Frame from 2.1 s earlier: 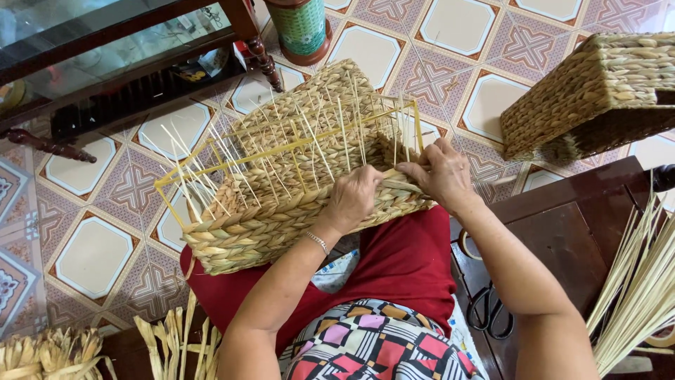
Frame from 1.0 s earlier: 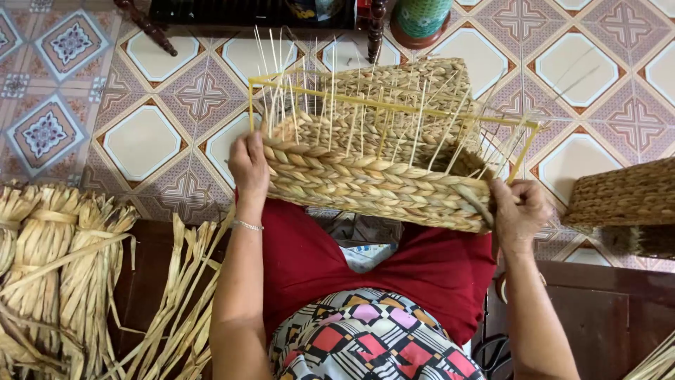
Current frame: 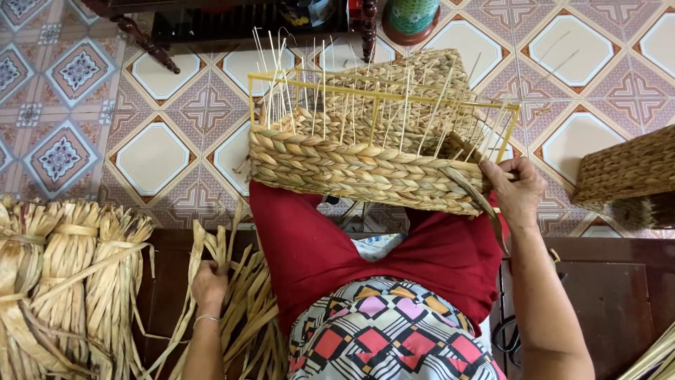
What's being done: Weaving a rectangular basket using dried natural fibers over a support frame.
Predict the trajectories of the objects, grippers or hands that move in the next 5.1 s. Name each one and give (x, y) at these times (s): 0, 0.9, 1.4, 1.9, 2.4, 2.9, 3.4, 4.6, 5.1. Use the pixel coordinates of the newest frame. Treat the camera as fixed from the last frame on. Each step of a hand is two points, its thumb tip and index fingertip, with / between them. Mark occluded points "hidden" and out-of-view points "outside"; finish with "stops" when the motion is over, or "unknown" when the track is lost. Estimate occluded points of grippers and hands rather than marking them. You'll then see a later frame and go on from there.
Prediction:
black scissors: (509, 329) (509, 329) (509, 329) (509, 329) (532, 316) (562, 313) (486, 244) (537, 262) (542, 314)
long twisted dried fiber strand: (214, 280) (399, 231) (401, 262) (402, 251) (404, 247) (408, 248) (425, 255) (459, 203) (436, 205)
left hand: (227, 264)/(212, 266) (396, 235)/(397, 233) (437, 225)/(442, 211) (439, 189)/(442, 184) (434, 182)/(438, 179) (430, 185)/(436, 186) (443, 199)/(450, 195) (459, 209)/(454, 208) (431, 207)/(438, 200)
right hand: (487, 162)/(498, 171) (424, 225)/(420, 220) (451, 218)/(458, 216) (531, 292)/(545, 295) (504, 342)/(530, 339) (537, 310)/(553, 310) (458, 274)/(488, 234) (502, 273)/(512, 260) (525, 321)/(554, 321)

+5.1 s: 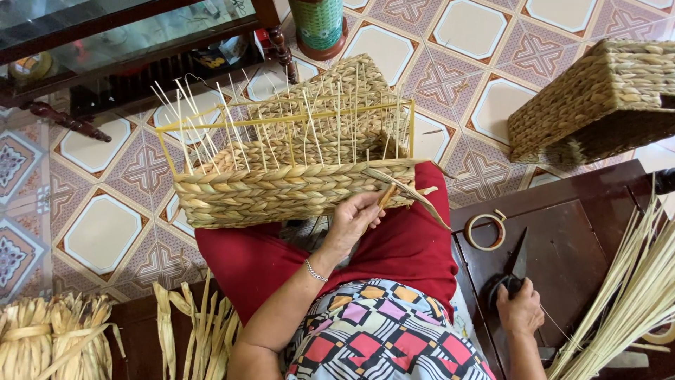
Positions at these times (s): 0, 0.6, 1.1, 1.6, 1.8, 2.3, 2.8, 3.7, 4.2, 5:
black scissors: (512, 274) (532, 271) stops
long twisted dried fiber strand: (382, 203) (415, 203) (581, 104) (479, 183) (485, 175) (509, 234) (399, 174) (440, 236) (406, 190) (492, 181)
left hand: (377, 207)/(383, 197) (406, 215)/(403, 209) (371, 167)/(369, 158) (370, 186)/(364, 188) (370, 187)/(367, 185) (370, 164)/(375, 160) (385, 185)/(391, 161) (382, 165)/(381, 171) (383, 164)/(389, 158) (403, 175)/(406, 157)
right hand: (503, 285)/(528, 277) (422, 207)/(413, 196) (588, 123)/(590, 107) (381, 175)/(387, 170) (382, 174)/(390, 168) (399, 197)/(407, 179) (414, 155)/(409, 146) (407, 172)/(428, 174) (416, 212)/(426, 194) (438, 156)/(440, 161)

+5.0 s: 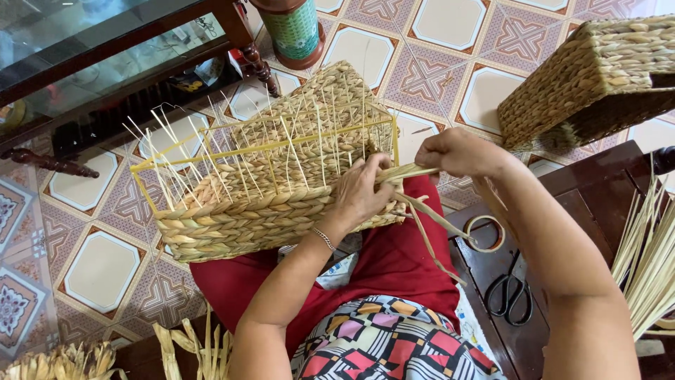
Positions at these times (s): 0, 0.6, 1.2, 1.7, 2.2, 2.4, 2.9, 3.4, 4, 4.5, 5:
partly woven basket with yellow wire frame: (274, 193) (277, 191) (274, 189) (274, 192) (275, 195) (276, 193) (273, 188) (263, 186) (245, 194) (266, 195) (293, 201)
long twisted dried fiber strand: (475, 179) (464, 188) (412, 173) (443, 205) (420, 191) (418, 194) (418, 202) (413, 214) (311, 296) (271, 306) (238, 270)
left hand: (386, 182)/(387, 164) (376, 175)/(374, 180) (380, 164)/(386, 157) (388, 169)/(384, 169) (385, 165)/(385, 169) (384, 164)/(388, 165) (395, 162)/(389, 169) (375, 159)/(372, 163) (188, 200)/(195, 191) (177, 234)/(174, 221) (217, 218)/(217, 223)
right hand: (418, 160)/(421, 164) (389, 173)/(407, 169) (425, 201)/(429, 191) (415, 147)/(426, 141) (391, 152)/(380, 144) (400, 149)/(391, 141) (426, 147)/(417, 152) (450, 152)/(426, 152) (357, 162)/(354, 143) (348, 200)/(364, 166) (271, 311)/(257, 283)

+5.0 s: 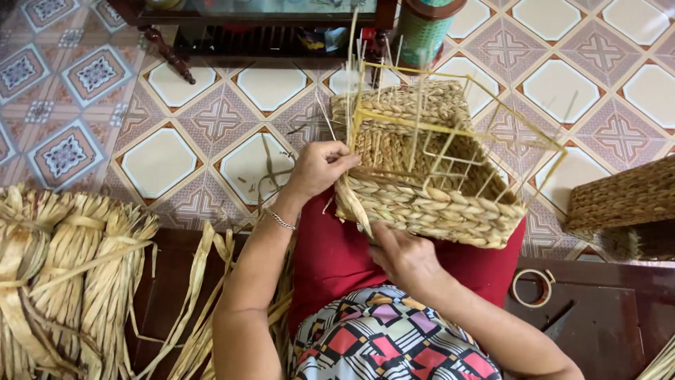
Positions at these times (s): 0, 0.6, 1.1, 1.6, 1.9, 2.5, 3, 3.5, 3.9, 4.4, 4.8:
partly woven basket with yellow wire frame: (430, 174) (430, 175) (442, 174) (442, 176) (441, 178) (445, 176) (442, 174) stops
long twisted dried fiber strand: (356, 209) (398, 186) (420, 185) (421, 192) (430, 183) (422, 189) (398, 197) (411, 195) (426, 219) (446, 250) (443, 247)
left hand: (356, 158)/(350, 162) (365, 175)/(358, 168) (388, 189)/(397, 164) (391, 191)/(385, 178) (389, 181)/(403, 158) (388, 193)/(384, 181) (391, 171)/(383, 170) (390, 173)/(400, 166) (383, 202)/(409, 185) (401, 197)/(407, 179) (392, 199)/(397, 189)
right hand: (373, 256)/(377, 226) (426, 195)/(435, 186) (442, 187)/(449, 179) (450, 190)/(447, 198) (458, 173)/(450, 185) (451, 191)/(455, 187) (404, 208)/(415, 208) (391, 225)/(407, 206) (422, 193)/(426, 184) (422, 192)/(436, 192) (418, 191)/(432, 192)

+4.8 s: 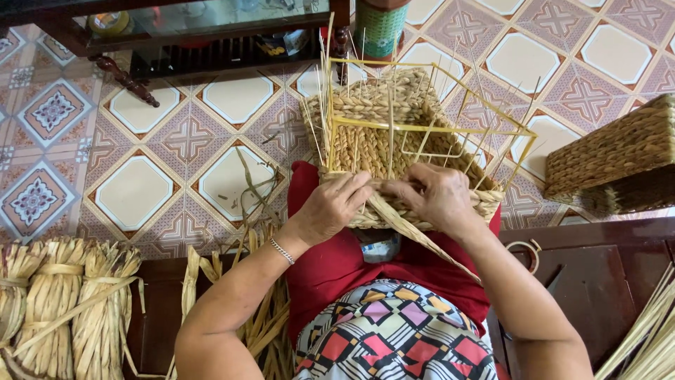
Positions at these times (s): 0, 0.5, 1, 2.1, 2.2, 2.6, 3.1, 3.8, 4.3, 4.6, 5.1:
long twisted dried fiber strand: (422, 239) (417, 243) (391, 208) (376, 195) (376, 195) (410, 241) (413, 239) (408, 239) (394, 219) (391, 218) (374, 196)
thin dried fiber strand: hidden hidden hidden (319, 223) (347, 224) (433, 251) (402, 189) (430, 257) (437, 264) (434, 260) (460, 231)
left hand: (366, 197)/(369, 187) (375, 170)/(368, 164) (345, 170)/(349, 151) (320, 230)/(313, 222) (346, 235)/(334, 227) (354, 200)/(351, 190) (361, 189)/(363, 182) (369, 168)/(366, 152) (274, 217)/(274, 215) (281, 262)/(281, 257) (322, 247)/(322, 242)
right hand: (390, 186)/(404, 184) (390, 192)/(407, 198) (390, 186)/(385, 179) (383, 210)/(385, 206) (368, 233)/(366, 221) (554, 175)/(548, 175) (414, 194)/(416, 190) (381, 191)/(389, 181) (385, 197)/(382, 184) (386, 195)/(381, 183) (378, 222)/(376, 212)

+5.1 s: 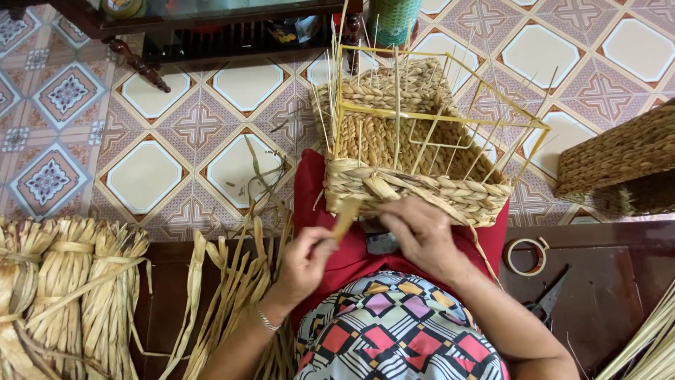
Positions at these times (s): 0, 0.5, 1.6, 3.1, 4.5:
long twisted dried fiber strand: (384, 191) (425, 242) hidden hidden hidden
thin dried fiber strand: (469, 227) (464, 227) (470, 239) (480, 259) hidden
flat tan dried fiber strand: (340, 224) (485, 235) (501, 208) (451, 235) (417, 212)
left hand: (330, 241)/(331, 236) (370, 191)/(368, 176) (379, 175)/(373, 175) (393, 186)/(407, 157) (393, 170)/(402, 161)
right hand: (387, 216)/(385, 207) (620, 169)/(609, 161) (387, 190)/(391, 184) (445, 175)/(447, 194) (432, 227)/(431, 212)

